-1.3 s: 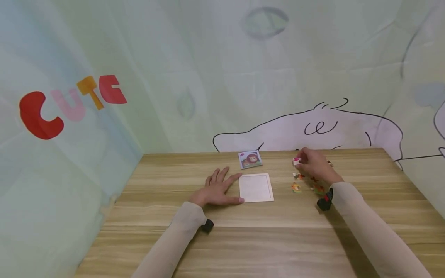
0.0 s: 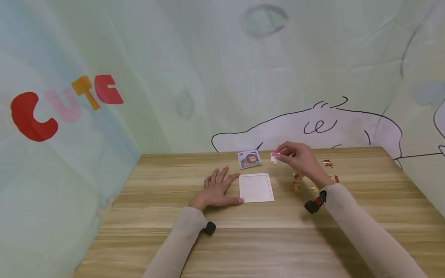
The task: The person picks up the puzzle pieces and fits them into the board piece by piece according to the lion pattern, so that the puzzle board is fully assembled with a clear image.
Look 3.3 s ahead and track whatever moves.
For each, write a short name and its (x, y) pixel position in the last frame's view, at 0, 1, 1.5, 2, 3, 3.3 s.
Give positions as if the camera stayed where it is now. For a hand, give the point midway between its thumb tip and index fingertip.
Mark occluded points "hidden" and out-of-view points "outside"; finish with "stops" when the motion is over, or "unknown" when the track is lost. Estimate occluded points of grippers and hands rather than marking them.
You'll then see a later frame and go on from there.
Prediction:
white puzzle piece with pink spot: (275, 157) (252, 168) (246, 178) stops
right hand: (267, 155) (245, 164) (238, 173) stops

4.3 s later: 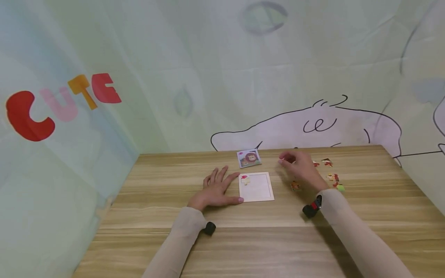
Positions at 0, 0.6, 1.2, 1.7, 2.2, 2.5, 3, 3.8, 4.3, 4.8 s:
white puzzle piece with red mane: (316, 164) (313, 163) (311, 163) (310, 161) (300, 158) (294, 157) (284, 159) (265, 165) (258, 169) (253, 174)
right hand: (270, 160) (288, 156) (301, 163) (302, 162) (292, 157) (286, 156) (277, 158) (259, 162) (252, 166) (247, 171)

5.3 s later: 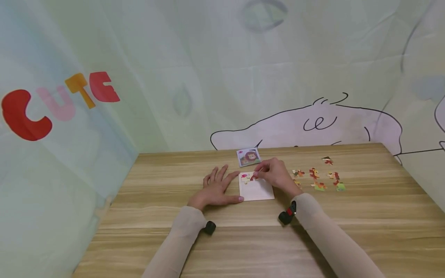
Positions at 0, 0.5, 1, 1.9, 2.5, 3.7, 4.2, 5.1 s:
right hand: (246, 172) (246, 174) (245, 174) (249, 169) (273, 160) (311, 156) (315, 156) (318, 159)

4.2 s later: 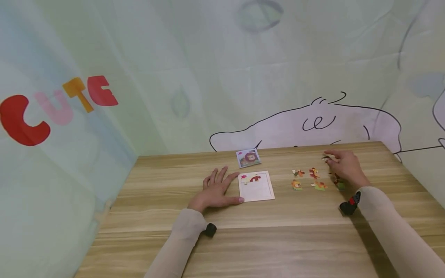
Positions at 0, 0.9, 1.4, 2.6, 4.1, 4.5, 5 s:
puzzle piece with dark green corner: (327, 158) (329, 159) (329, 159) (310, 161) (279, 173) (275, 173) (268, 175)
right hand: (315, 156) (318, 158) (318, 158) (300, 159) (272, 170) (269, 170) (261, 172)

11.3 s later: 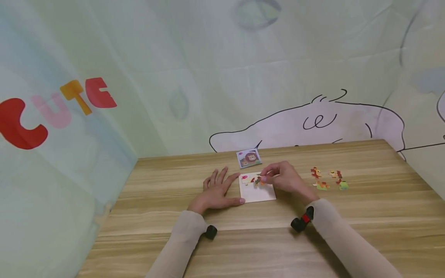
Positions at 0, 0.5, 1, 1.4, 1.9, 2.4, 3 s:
green and orange puzzle piece: (259, 181) (252, 184) (249, 187) stops
right hand: (253, 178) (247, 180) (241, 183) (240, 183) (239, 183) (239, 183) (242, 179)

